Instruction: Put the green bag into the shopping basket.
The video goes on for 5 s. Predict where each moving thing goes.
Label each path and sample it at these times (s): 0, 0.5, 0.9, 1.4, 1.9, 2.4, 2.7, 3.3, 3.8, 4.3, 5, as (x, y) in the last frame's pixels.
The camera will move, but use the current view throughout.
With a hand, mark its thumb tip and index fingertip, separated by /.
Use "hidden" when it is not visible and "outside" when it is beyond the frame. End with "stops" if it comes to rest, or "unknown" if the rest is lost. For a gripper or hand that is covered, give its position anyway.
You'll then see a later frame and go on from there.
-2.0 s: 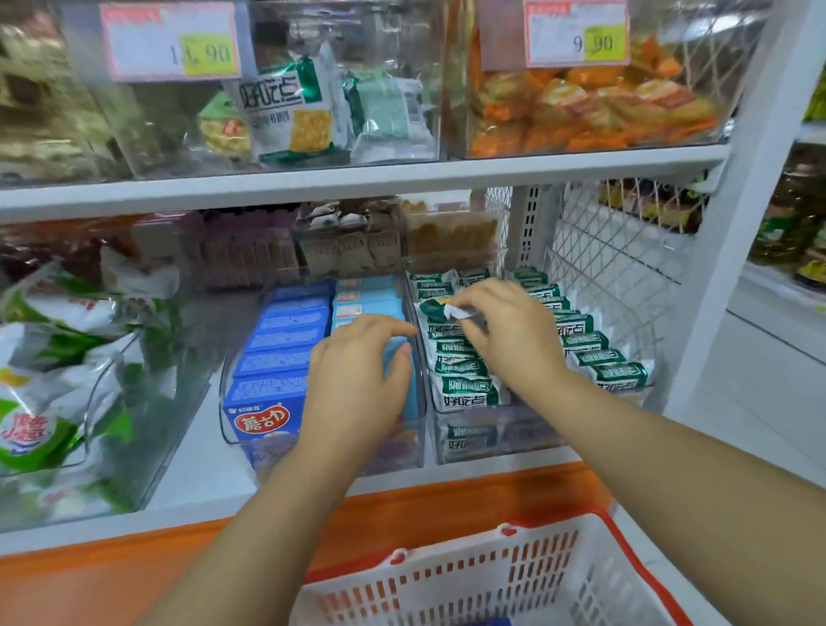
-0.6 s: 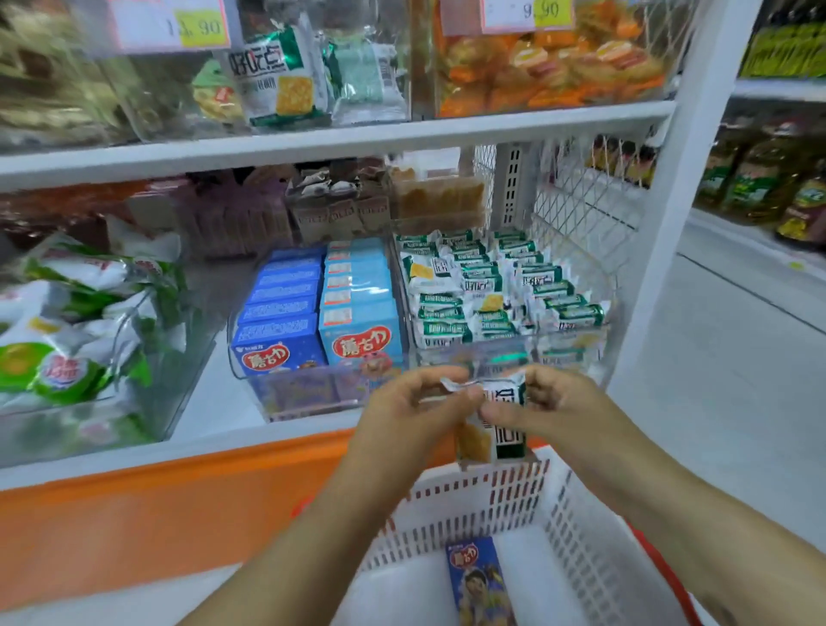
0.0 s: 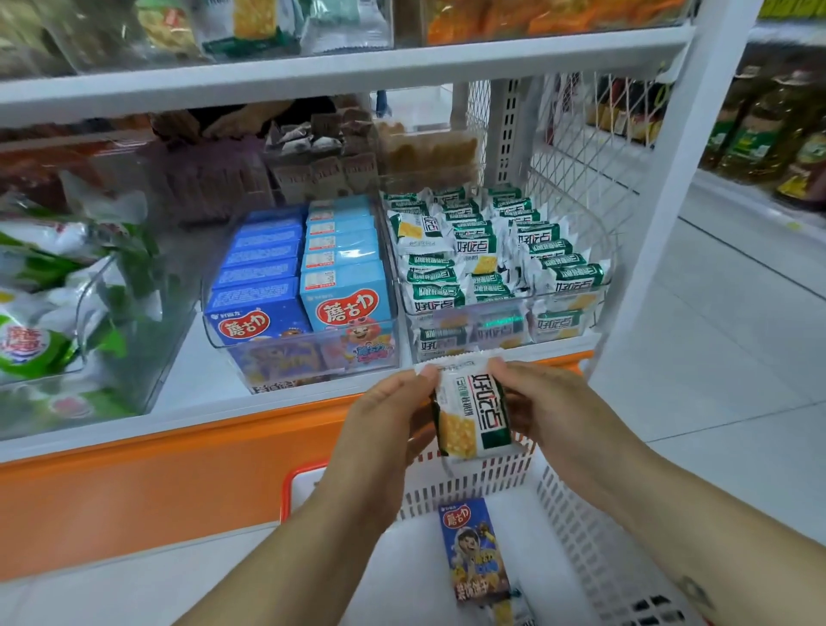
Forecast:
green and white cracker packet: (472, 408) (494, 376) (494, 371) (489, 371) (436, 402) (451, 392) (455, 391) (426, 247) (431, 260) stops
green and white cracker packet: (478, 253) (478, 253) (478, 253) (478, 253) (478, 253) (478, 253) (478, 253) (478, 253) (478, 253) (478, 246) (510, 218)
left hand: (437, 368)/(455, 385) (463, 410)/(469, 409) (447, 390)/(449, 391) (437, 396)/(438, 382) (438, 398)/(439, 406) (447, 398)/(437, 411) (430, 379)/(413, 365) (378, 256)/(386, 234) (442, 266)/(443, 221) (440, 262)/(442, 230) (452, 254)/(439, 216)
right hand: (478, 363)/(454, 387) (498, 365)/(474, 377) (498, 361)/(476, 373) (501, 362)/(469, 369) (472, 393)/(452, 366) (489, 367)/(478, 386) (489, 375)/(480, 390) (438, 272)/(434, 239) (475, 243)/(463, 218) (474, 246)/(472, 233) (495, 222)/(504, 202)

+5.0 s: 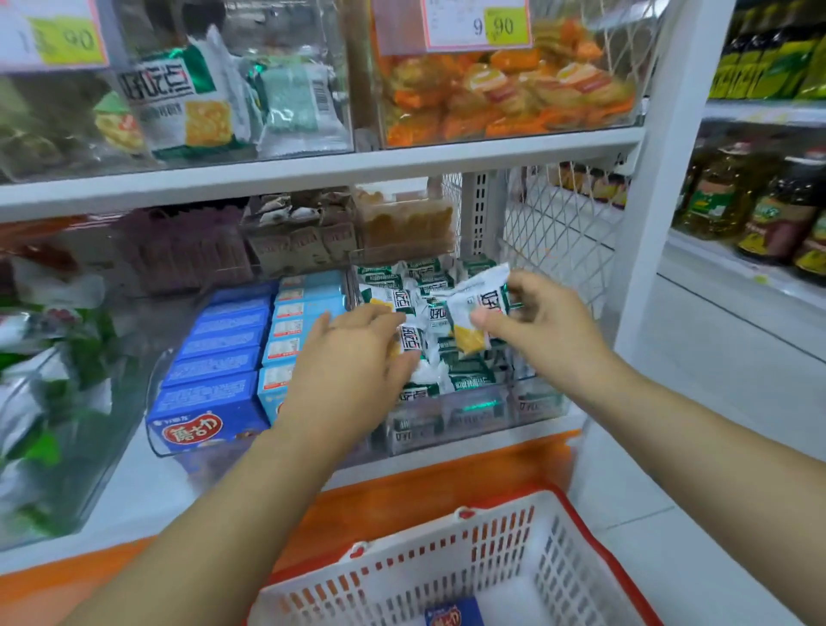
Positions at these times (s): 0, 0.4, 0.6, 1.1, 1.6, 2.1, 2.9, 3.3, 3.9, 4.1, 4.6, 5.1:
green and white cracker packet: (479, 307) (532, 548) (561, 564) (562, 570) (518, 564) (521, 601) outside outside outside stops
left hand: (421, 344)/(408, 301) (497, 487)/(490, 514) (501, 495)/(515, 522) (500, 570)/(525, 577) (468, 584)/(465, 586) outside/(503, 541) (481, 605)/(477, 591) (393, 600)/(385, 531) (442, 581)/(412, 518) (461, 516)/(450, 471) (351, 374)/(369, 357) (356, 380)/(368, 359)
right hand: (465, 311)/(474, 287) (535, 519)/(513, 506) (561, 525)/(523, 513) (564, 556)/(524, 541) (517, 538)/(488, 536) (522, 541)/(498, 564) (491, 581)/(476, 572) outside (551, 593)/(543, 587) (542, 524)/(527, 507) (456, 320)/(452, 289) (433, 311)/(433, 284)

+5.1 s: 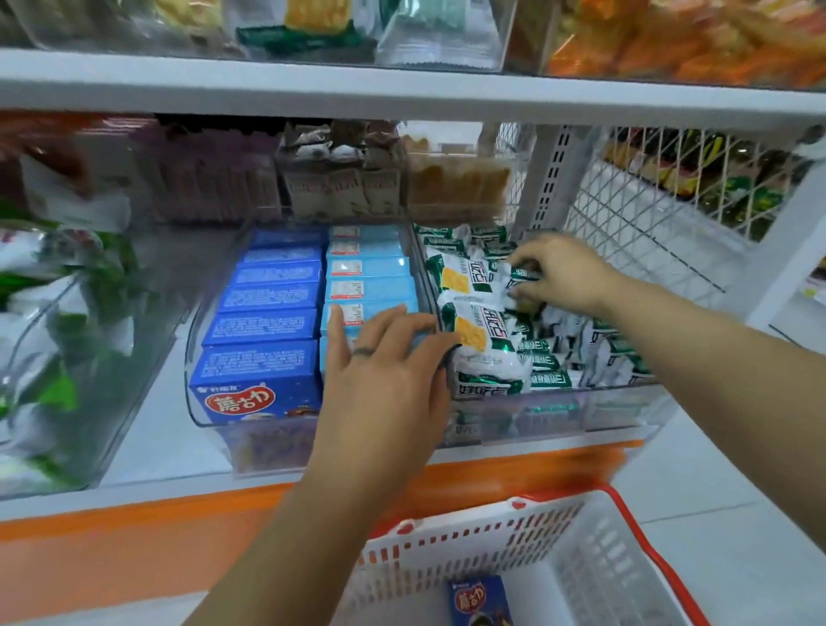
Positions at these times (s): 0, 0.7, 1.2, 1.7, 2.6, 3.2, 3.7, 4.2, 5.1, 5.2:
green and white cracker packet: (516, 284) (637, 531) (597, 522) (612, 499) (556, 528) (567, 521) (566, 496) (546, 308) (467, 274) (467, 274)
left hand: (438, 369)/(448, 343) (625, 513)/(599, 504) (585, 493)/(576, 481) (592, 545)/(567, 516) (575, 505)/(590, 515) (583, 540)/(582, 480) (569, 499)/(568, 468) (437, 343)/(465, 327) (448, 284)/(447, 262) (452, 288)/(449, 265)
right hand: (505, 291)/(506, 258) (655, 545)/(639, 482) (621, 542)/(585, 476) (638, 522)/(597, 501) (588, 577)/(557, 535) (628, 487)/(615, 502) (630, 484)/(596, 475) (561, 334)/(580, 317) (501, 283)/(496, 252) (497, 284)/(491, 251)

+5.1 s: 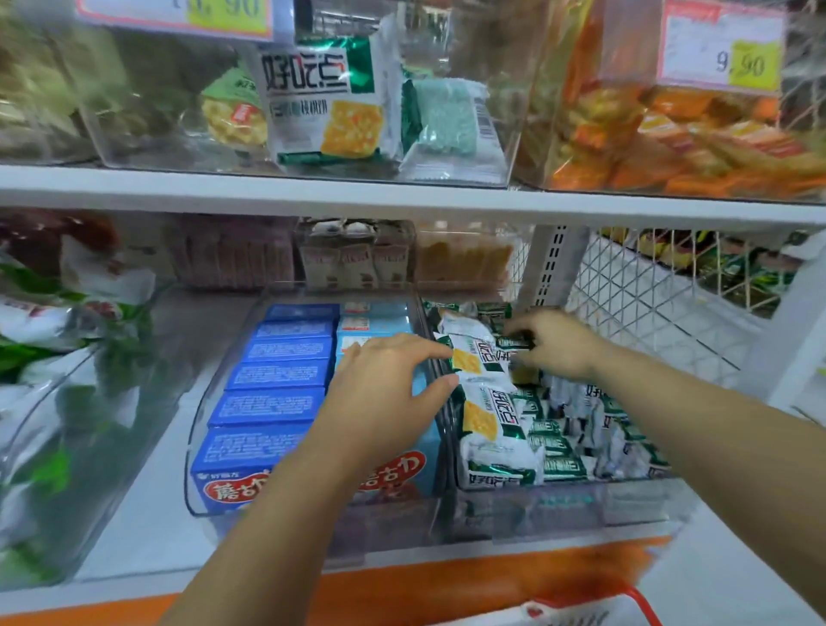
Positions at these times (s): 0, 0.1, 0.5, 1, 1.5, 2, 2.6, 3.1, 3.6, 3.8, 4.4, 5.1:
green and white cracker packet: (519, 355) (519, 355) (520, 349) (516, 352) (577, 344) outside outside outside outside outside outside outside
left hand: (455, 367)/(454, 344) (459, 371)/(455, 347) (460, 371)/(462, 346) (474, 397)/(476, 368) (523, 395)/(513, 346) outside outside outside outside outside outside outside
right hand: (507, 361)/(501, 329) (503, 362)/(496, 328) (520, 333)/(520, 334) (511, 368)/(504, 331) (581, 358)/(583, 327) outside outside outside outside outside outside outside

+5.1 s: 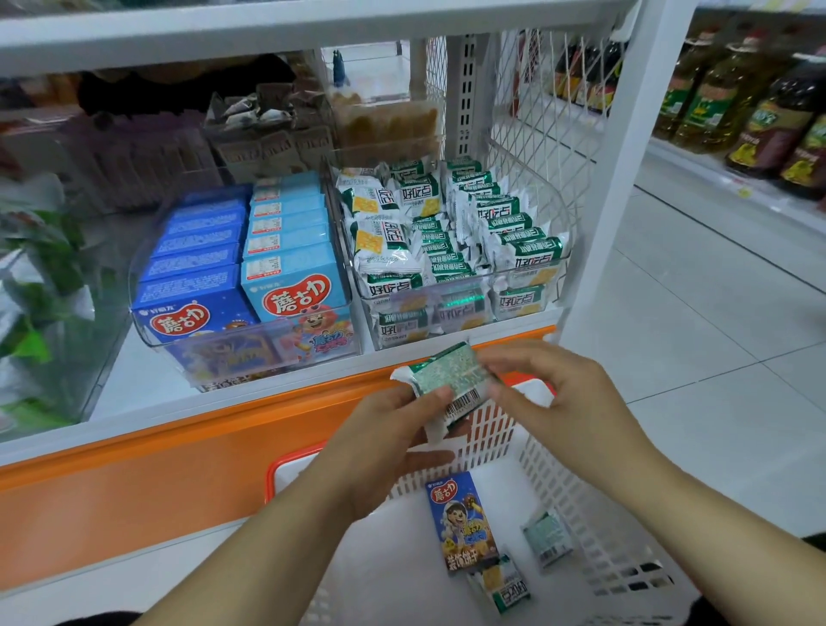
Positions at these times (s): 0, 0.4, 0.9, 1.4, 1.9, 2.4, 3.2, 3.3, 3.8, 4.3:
green and white cracker packet: (448, 385) (464, 376) (463, 365) (458, 365) (439, 384) (452, 279) (355, 169) stops
green and white cracker packet: (421, 198) (421, 198) (421, 198) (421, 198) (421, 198) (421, 198) (421, 198) (420, 195) (437, 148) (495, 377)
left hand: (451, 389)/(457, 405) (454, 393)/(459, 385) (425, 358)/(435, 373) (408, 354)/(416, 327) (431, 359)/(448, 375) (385, 275)/(389, 244) (370, 190)/(367, 160) (375, 193)/(371, 156) (371, 178)/(368, 148) (468, 349)/(474, 355)
right hand: (483, 382)/(469, 356) (502, 356)/(492, 368) (499, 367)/(488, 373) (505, 364)/(491, 369) (457, 419)/(447, 416) (467, 281)/(476, 265) (417, 193)/(414, 163) (413, 203)/(405, 168) (430, 155)/(436, 130) (486, 386)/(487, 373)

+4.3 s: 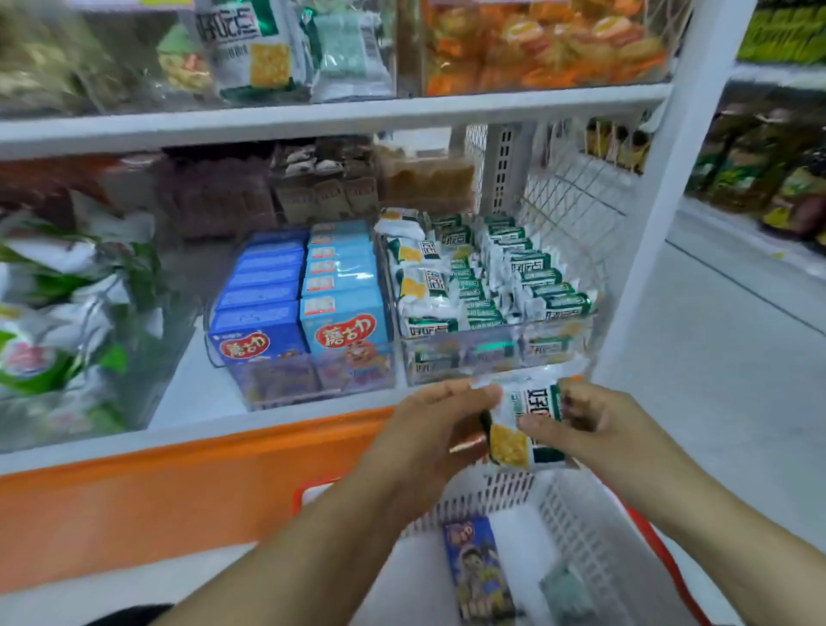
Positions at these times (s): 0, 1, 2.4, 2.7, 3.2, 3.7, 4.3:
green and white cracker packet: (525, 419) (520, 403) (505, 418) (508, 409) (509, 383) (407, 216) (415, 234)
left hand: (502, 391)/(506, 396) (486, 424)/(494, 418) (485, 422)/(496, 407) (488, 406)/(493, 386) (481, 385)/(481, 355) (368, 259)/(378, 242) (449, 250)/(438, 198)
right hand: (519, 427)/(517, 414) (526, 415)/(522, 365) (539, 393)/(515, 402) (548, 393)/(521, 396) (530, 403)/(522, 363) (421, 236)/(419, 200) (461, 241)/(454, 214)

